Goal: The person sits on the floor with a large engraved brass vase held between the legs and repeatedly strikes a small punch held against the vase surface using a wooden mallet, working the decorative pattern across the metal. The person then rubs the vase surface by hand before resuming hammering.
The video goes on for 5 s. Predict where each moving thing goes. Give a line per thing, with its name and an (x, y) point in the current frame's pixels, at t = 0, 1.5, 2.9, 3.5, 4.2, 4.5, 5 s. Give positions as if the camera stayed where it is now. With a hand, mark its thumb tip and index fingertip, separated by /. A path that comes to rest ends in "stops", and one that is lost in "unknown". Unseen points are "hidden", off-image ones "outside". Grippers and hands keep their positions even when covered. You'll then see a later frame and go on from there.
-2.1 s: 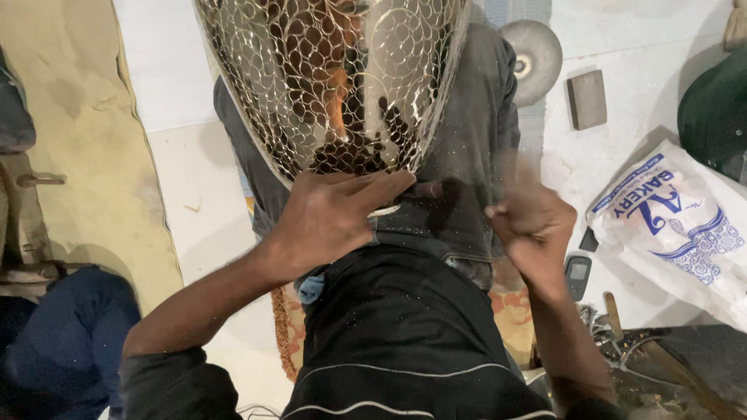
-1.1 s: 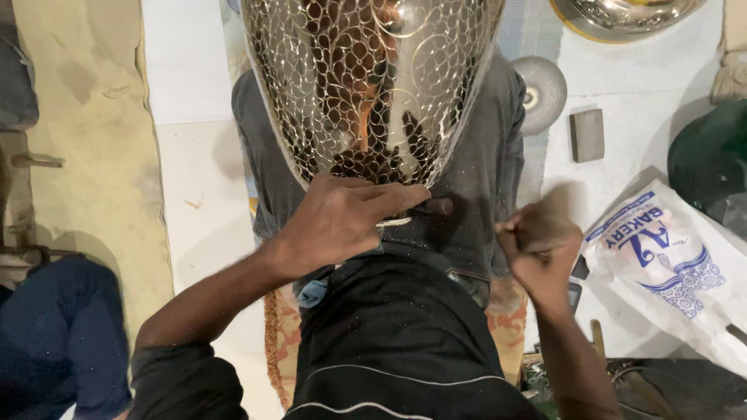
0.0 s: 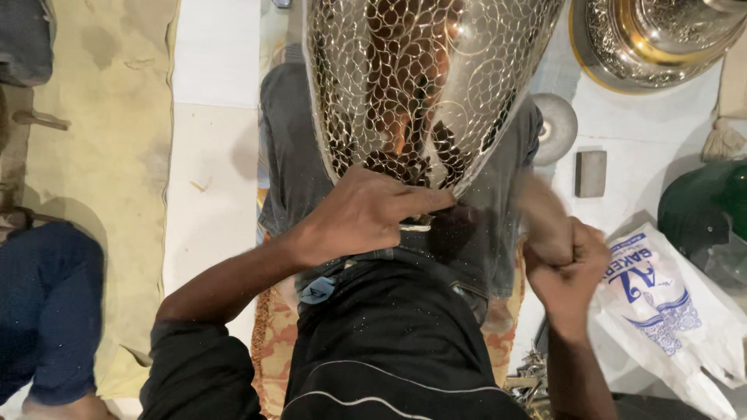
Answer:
wooden mallet stick: (545, 219) (537, 220) (625, 253) (570, 250) (519, 224) (536, 224) (521, 199)
small metal punch: (453, 210) (453, 204) (436, 211) (439, 215) (424, 207) (419, 207) (372, 190)
left hand: (393, 222)/(445, 194) (395, 210)/(446, 191) (388, 209)/(433, 191) (377, 207)/(430, 195) (379, 199)/(422, 188) (376, 198)/(412, 184) (356, 171)/(380, 172)
right hand: (524, 240)/(529, 253) (543, 242)/(558, 241) (533, 243)/(549, 233) (553, 262)/(559, 235) (554, 255)/(562, 227) (548, 246)/(559, 231) (542, 222)/(557, 213)

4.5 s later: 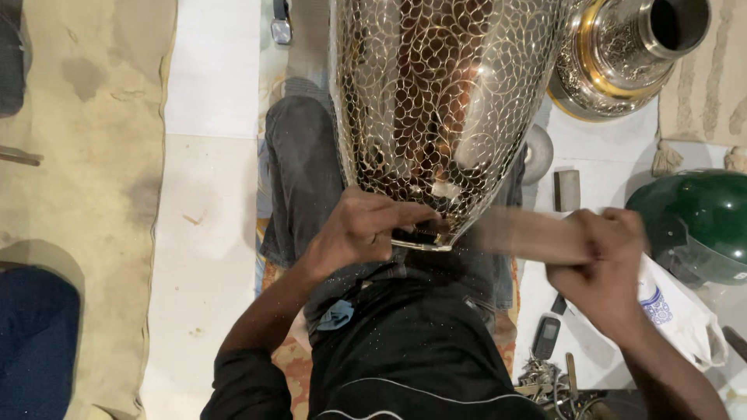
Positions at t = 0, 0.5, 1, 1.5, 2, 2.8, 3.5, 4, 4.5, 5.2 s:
wooden mallet stick: (537, 236) (519, 215) (512, 220) (487, 250) (492, 236) (482, 212) (423, 207) (386, 270) (398, 246) (398, 224)
small metal punch: (434, 226) (390, 212) (255, 191) (429, 228) (424, 214) (418, 195) (383, 206) (363, 213) (386, 211) hidden
left hand: (390, 220)/(430, 205) (371, 196)/(399, 195) (277, 188)/(260, 178) (447, 248)/(456, 233) (433, 332)/(495, 334) (415, 200)/(417, 174) (402, 223)/(392, 218) (382, 214)/(380, 193) (409, 249)/(379, 195) (408, 236)/(397, 208)
right hand: (549, 255)/(559, 241) (540, 234)/(553, 225) (450, 255)/(467, 242) (432, 282)/(442, 259) (439, 305)/(447, 281) (450, 270)/(468, 264) (531, 257)/(528, 201) (548, 301)/(549, 240) (513, 251)/(517, 210) (499, 220)/(528, 221)

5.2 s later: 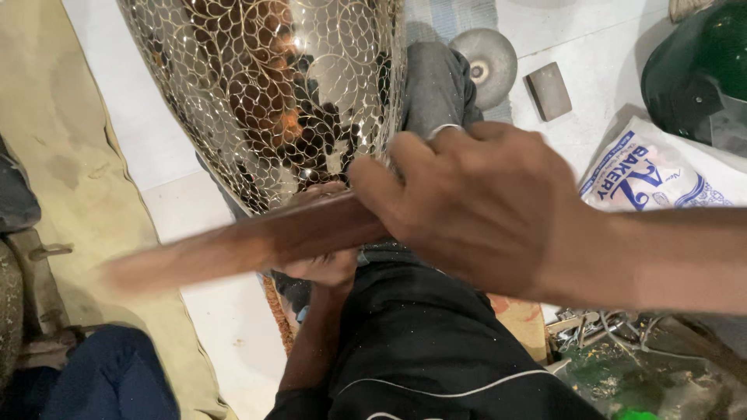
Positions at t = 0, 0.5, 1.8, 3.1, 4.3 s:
wooden mallet stick: (268, 241) (216, 269) (221, 252) (243, 237) (306, 193)
left hand: (351, 220)/(318, 202) (345, 225)/(307, 186) (333, 237)/(338, 197) (354, 235)/(348, 207) (344, 230)/(339, 221)
right hand: (398, 192)/(427, 184) (390, 206)/(380, 177) (418, 243)/(398, 175) (446, 211)/(438, 177) (456, 194)/(457, 154)

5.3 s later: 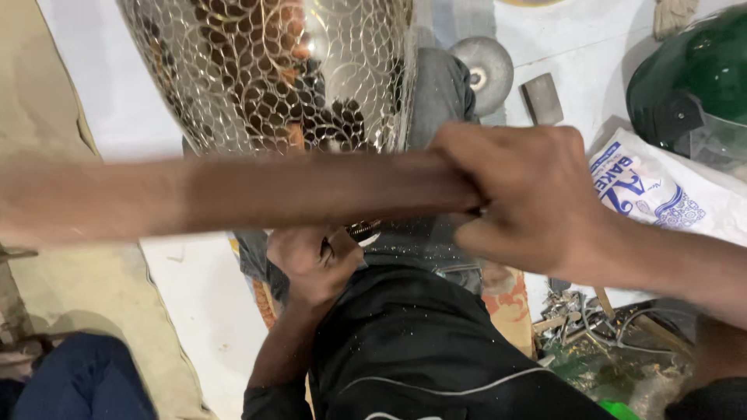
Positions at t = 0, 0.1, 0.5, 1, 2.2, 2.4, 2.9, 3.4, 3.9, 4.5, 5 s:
wooden mallet stick: (245, 195) (285, 207) (243, 240) (321, 218) (290, 197) (319, 208) (385, 102) (314, 143) (247, 197) (244, 215) (316, 192)
small metal punch: hidden hidden hidden hidden hidden hidden (327, 205) (347, 206) hidden hidden hidden
left hand: (345, 239)/(340, 220) (355, 239)/(340, 220) (354, 243)/(347, 218) (351, 234)/(349, 221) (325, 225)/(338, 213) (330, 228)/(336, 215) (320, 210)/(327, 204) (321, 230)/(331, 186) (328, 234)/(332, 218) (329, 230)/(335, 215) (327, 232)/(336, 212)
right hand: (472, 206)/(462, 174) (463, 205)/(463, 169) (468, 211)/(449, 179) (466, 195)/(471, 170) (470, 191)/(460, 171) (472, 196)/(478, 178) (409, 211)/(418, 180) (467, 238)/(456, 183) (467, 233)/(468, 196) (466, 239)/(457, 196) (470, 230)/(464, 195)

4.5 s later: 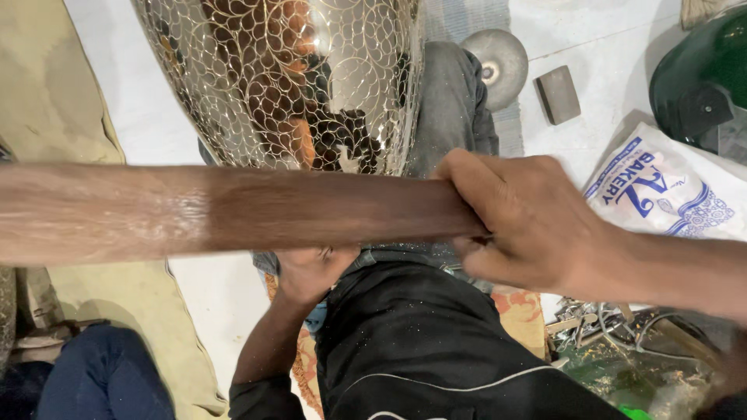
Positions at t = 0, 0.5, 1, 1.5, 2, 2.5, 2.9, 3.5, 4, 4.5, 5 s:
wooden mallet stick: (251, 210) (322, 188) (293, 183) (290, 176) (317, 173) (451, 136) (449, 172) (469, 179) (462, 179) (529, 179) (463, 173)
small metal punch: hidden hidden hidden hidden hidden (323, 196) (398, 184) (404, 189) stops
left hand: (338, 225)/(343, 211) (335, 227)/(344, 208) (329, 230)/(342, 208) (334, 231)/(345, 212) (333, 228)/(351, 206) (321, 207)/(333, 208) (351, 217)/(390, 164) (363, 204)/(401, 171) (360, 206)/(406, 168) (353, 203)/(401, 174) (357, 202)/(405, 165)
right hand: (472, 236)/(463, 193) (478, 227)/(471, 192) (477, 225)/(468, 190) (472, 212)/(466, 181) (487, 231)/(487, 192) (439, 212)/(450, 204) (441, 226)/(458, 216) (494, 222)/(499, 211) (482, 223)/(480, 203) (480, 214)/(501, 235) (492, 216)/(503, 207)

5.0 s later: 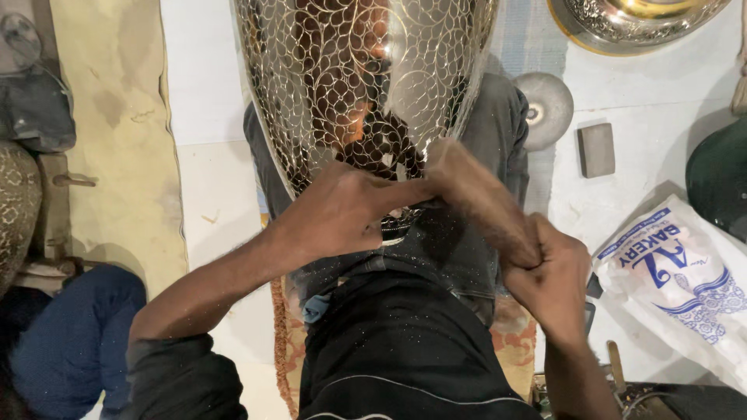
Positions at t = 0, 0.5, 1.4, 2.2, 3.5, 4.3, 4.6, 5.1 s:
wooden mallet stick: (487, 204) (484, 190) (490, 194) (591, 171) (509, 155) (539, 173) (660, 198) (560, 189)
small metal punch: (430, 203) (431, 200) (431, 200) (435, 201) (370, 177) (425, 202) stops
left hand: (381, 208)/(436, 183) (391, 207)/(434, 179) (400, 205)/(438, 180) (412, 231)/(431, 182) (361, 200)/(378, 162) (369, 220)/(407, 185) (373, 224)/(407, 179) (378, 223)/(403, 180)
right hand: (507, 252)/(520, 246) (507, 240)/(516, 230) (505, 232)/(517, 224) (514, 211)/(524, 221) (481, 221)/(498, 217) (513, 232)/(531, 219) (557, 227)/(578, 222) (557, 227)/(570, 212)

